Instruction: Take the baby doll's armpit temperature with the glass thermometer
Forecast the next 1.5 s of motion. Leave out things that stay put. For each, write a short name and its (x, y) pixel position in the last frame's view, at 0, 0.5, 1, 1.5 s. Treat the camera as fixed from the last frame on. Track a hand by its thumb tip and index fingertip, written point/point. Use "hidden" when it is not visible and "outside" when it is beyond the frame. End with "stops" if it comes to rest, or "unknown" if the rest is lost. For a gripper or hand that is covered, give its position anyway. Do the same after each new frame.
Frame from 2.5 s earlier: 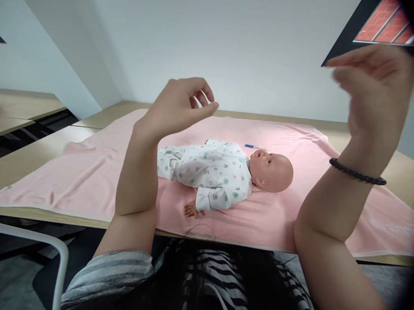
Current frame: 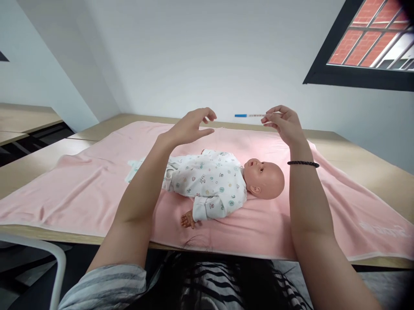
glass thermometer with blue end: (252, 115) (246, 98) (249, 92) (251, 95)
left hand: (213, 131)/(216, 122) (220, 108)/(223, 100) (214, 97)/(218, 95) (213, 97)/(212, 103)
right hand: (265, 118)/(267, 116) (275, 96)/(278, 97) (280, 101)/(284, 96) (278, 102)/(285, 98)

